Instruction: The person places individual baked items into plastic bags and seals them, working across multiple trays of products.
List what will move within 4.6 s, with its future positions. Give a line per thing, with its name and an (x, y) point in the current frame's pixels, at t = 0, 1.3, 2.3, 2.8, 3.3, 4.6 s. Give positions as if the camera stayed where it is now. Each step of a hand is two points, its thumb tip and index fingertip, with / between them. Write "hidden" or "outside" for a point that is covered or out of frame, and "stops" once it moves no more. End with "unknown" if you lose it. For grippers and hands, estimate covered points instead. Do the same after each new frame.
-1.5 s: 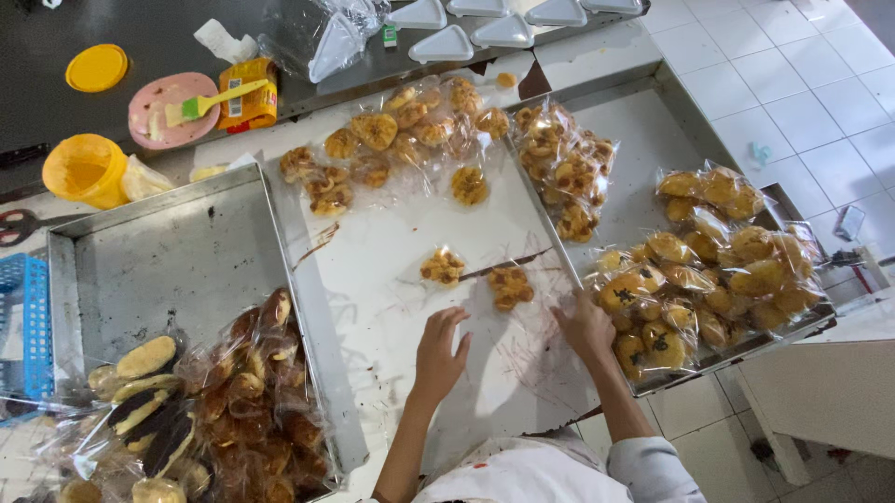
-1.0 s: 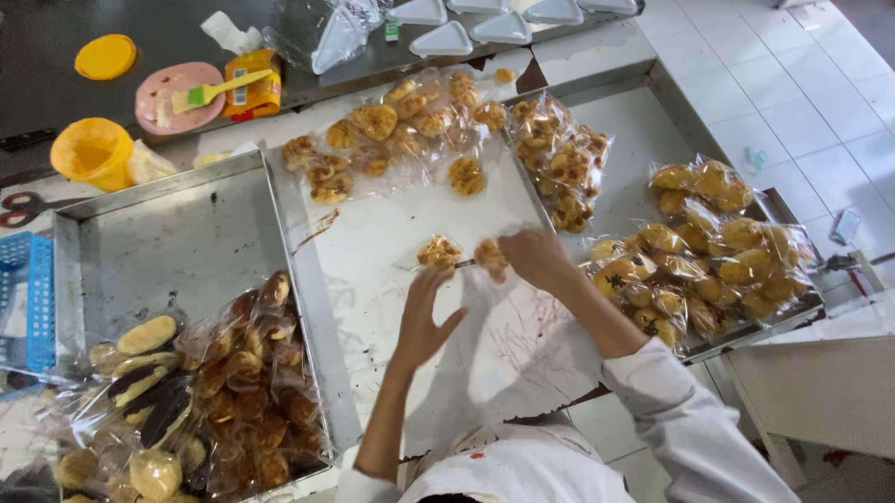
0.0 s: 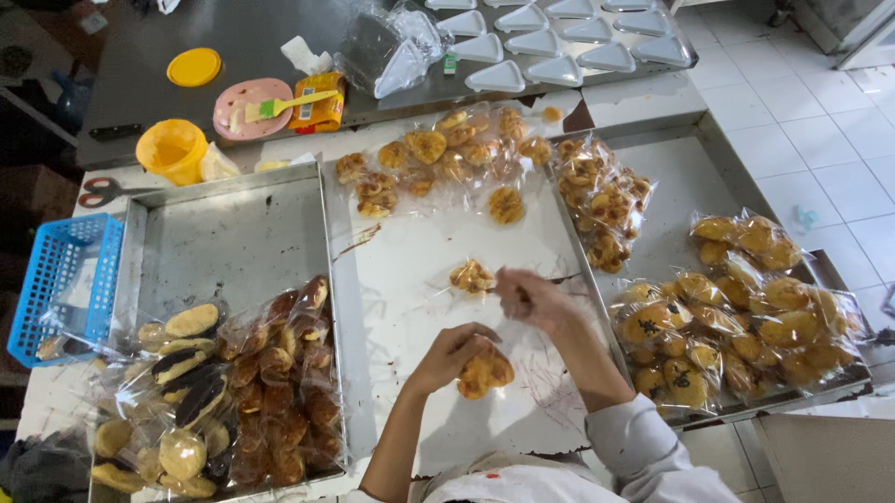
bagged flower-shaped bun: (484, 372) (445, 316) (587, 266) (645, 245) stops
bagged flower-shaped bun: (471, 277) (471, 277) (471, 274) (472, 313) hidden (488, 306)
left hand: (484, 339)/(494, 339) (414, 333)/(429, 342) (446, 281)/(432, 281) (442, 290)/(430, 272) (483, 328)/(478, 285) (450, 283)/(464, 272)
right hand: (508, 269)/(506, 281) (482, 321)/(484, 333) (491, 301)/(496, 274) (490, 295)/(489, 300) (495, 295)/(497, 276) (514, 298)/(502, 290)

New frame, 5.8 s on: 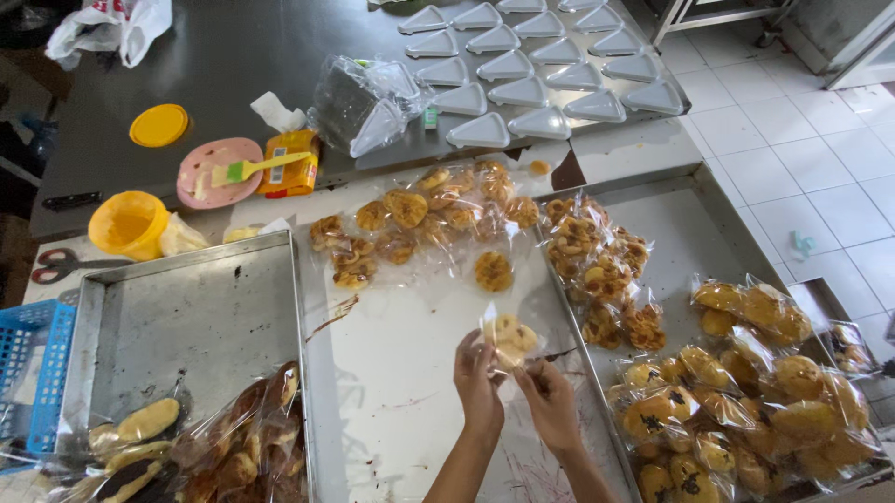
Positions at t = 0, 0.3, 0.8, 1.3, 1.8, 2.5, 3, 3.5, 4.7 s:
bagged flower-shaped bun: (509, 340) (494, 339) (586, 270) (615, 288) stops
bagged flower-shaped bun: (351, 261) (351, 261) (351, 261) (351, 261) (470, 404) (461, 387) (453, 374) (484, 415) (495, 362)
left hand: (488, 348)/(480, 334) (461, 341)/(477, 331) (425, 359)/(436, 347) (405, 400)/(388, 386) (442, 391)/(446, 377) (522, 444)/(514, 405) (482, 413)/(464, 391) (453, 400)/(457, 383) (467, 391)/(476, 411)
right hand: (519, 373)/(520, 386) (515, 374)/(513, 390) (595, 281)/(601, 286) (383, 308)/(395, 305) (480, 368)/(479, 354) (568, 377)/(559, 376) (499, 427)/(498, 399) (506, 417)/(498, 402) (534, 379)/(546, 401)

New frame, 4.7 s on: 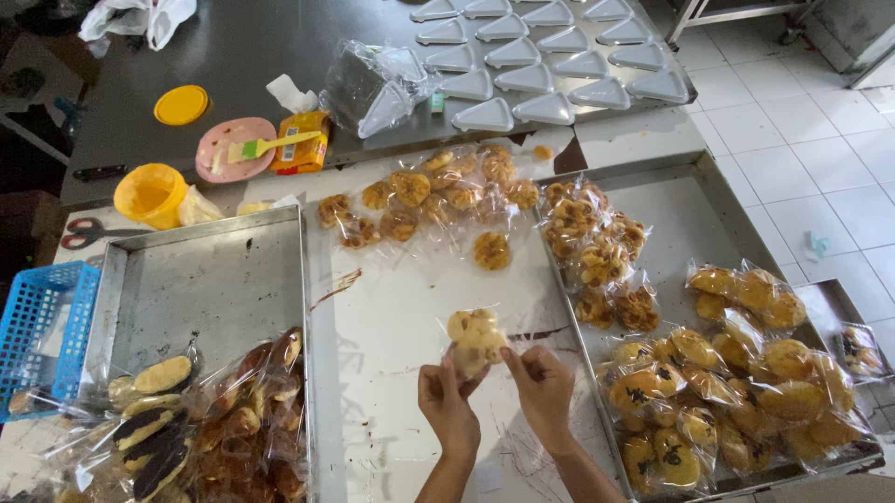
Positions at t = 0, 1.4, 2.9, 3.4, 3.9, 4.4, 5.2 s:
bagged flower-shaped bun: (475, 340) (599, 304) stops
bagged flower-shaped bun: (359, 232) (421, 343) (485, 407) (457, 357) (455, 395) (485, 350) (465, 353)
left hand: (444, 362)/(453, 382) (422, 352)/(403, 336) (450, 409)/(446, 385) (452, 407)/(420, 371) (423, 383)/(437, 374) (459, 358)/(464, 345) (441, 362)/(453, 351)
right hand: (508, 352)/(519, 373) (426, 356)/(417, 350) (560, 321)/(546, 321) (459, 402)/(468, 372) (488, 390)/(478, 382) (525, 379)/(518, 368) (520, 380)/(507, 339)

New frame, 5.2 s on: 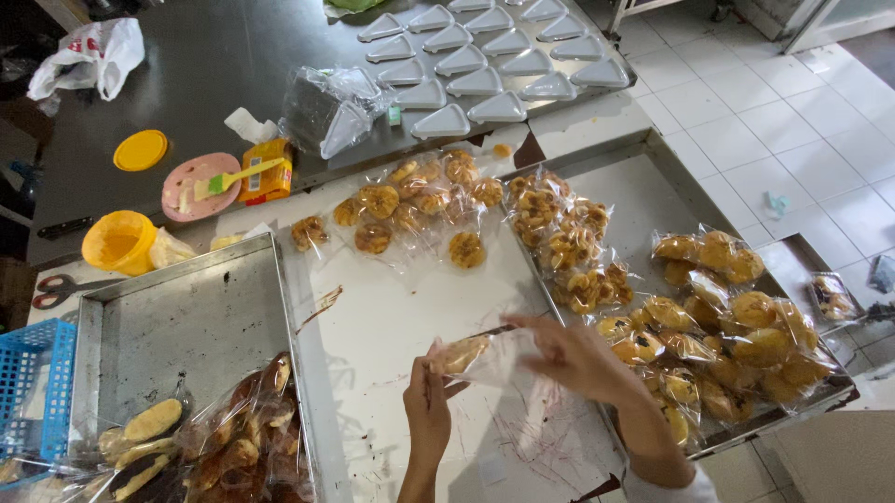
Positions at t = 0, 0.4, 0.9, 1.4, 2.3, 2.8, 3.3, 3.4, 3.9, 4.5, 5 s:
bagged flower-shaped bun: (461, 355) (470, 356) (459, 342) (581, 251) hidden hidden hidden hidden hidden hidden hidden
bagged flower-shaped bun: (309, 233) (309, 233) (309, 233) (309, 233) (362, 377) (469, 411) (469, 420) (461, 412) (455, 393) (449, 371) (466, 421)
left hand: (436, 364)/(447, 352) (427, 371)/(442, 372) (423, 377)/(430, 379) (452, 347)/(445, 337) (375, 374)/(343, 360) (409, 394)/(442, 372) (408, 403)/(435, 398) (406, 409)/(419, 397) (463, 413)/(453, 383) (454, 395)/(417, 370) (428, 380)/(446, 379)
right hand: (514, 371)/(497, 332) (505, 378)/(500, 377) (497, 370)/(506, 384) (565, 291)/(565, 293) (343, 330)/(351, 326) (483, 368)/(480, 367) (501, 380)/(499, 381) (495, 385)/(499, 385) (485, 348)/(483, 341) (453, 406)/(451, 371) (500, 383)/(490, 375)

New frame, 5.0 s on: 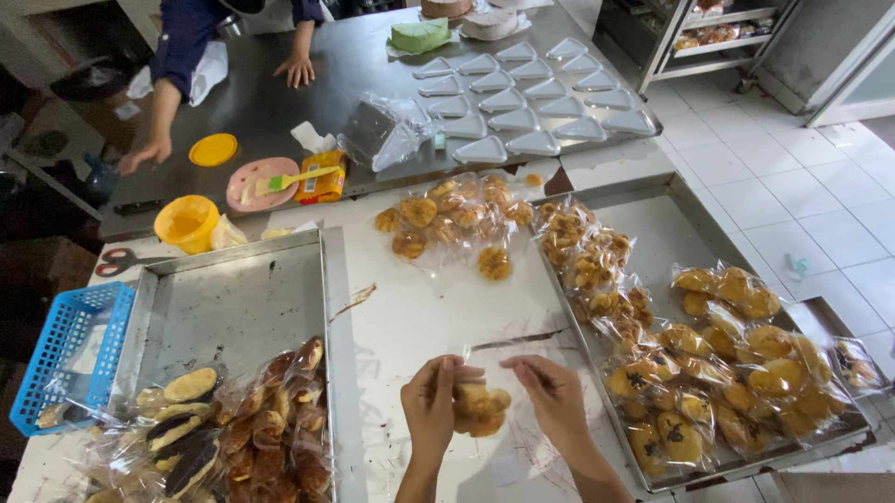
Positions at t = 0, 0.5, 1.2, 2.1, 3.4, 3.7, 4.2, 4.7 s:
bagged flower-shaped bun: (478, 408) (514, 326) (601, 275) (592, 279) stops
bunch of thin red-and-clear plastic strips: (543, 436) (543, 436) (543, 436) (561, 429) (502, 412) (497, 408) (519, 445) (472, 409)
left hand: (447, 358)/(464, 361) (481, 344)/(496, 344) (473, 301)/(452, 290) (554, 386)/(553, 365) (482, 370)/(474, 344) (492, 406)/(486, 378) (445, 404)/(430, 377) (458, 421)/(442, 390)
right hand: (514, 371)/(505, 364) (549, 339)/(544, 353) (586, 317)/(598, 307) (550, 448)/(594, 413) (478, 437)/(520, 382) (479, 408)/(494, 370) (503, 454)/(515, 422) (460, 414)/(482, 373)

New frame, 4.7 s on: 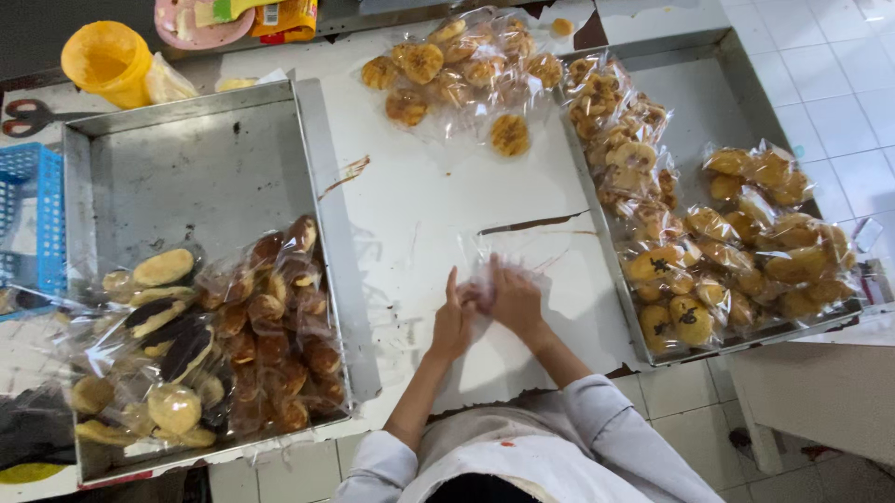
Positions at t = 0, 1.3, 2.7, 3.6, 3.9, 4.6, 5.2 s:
bunch of thin red-and-clear plastic strips: (482, 289) (521, 432) hidden hidden hidden hidden hidden
left hand: (475, 301)/(455, 271) (511, 462)/(508, 441) (566, 460)/(558, 460) (485, 313)/(443, 271) (447, 325)/(425, 290) (505, 446)/(510, 431) (591, 447)/(603, 436)
right hand: (473, 294)/(499, 255) (541, 432)/(537, 440) outside/(558, 496) (478, 344)/(466, 290) (452, 373)/(463, 310) (525, 496)/(525, 496) (571, 501)/(564, 492)

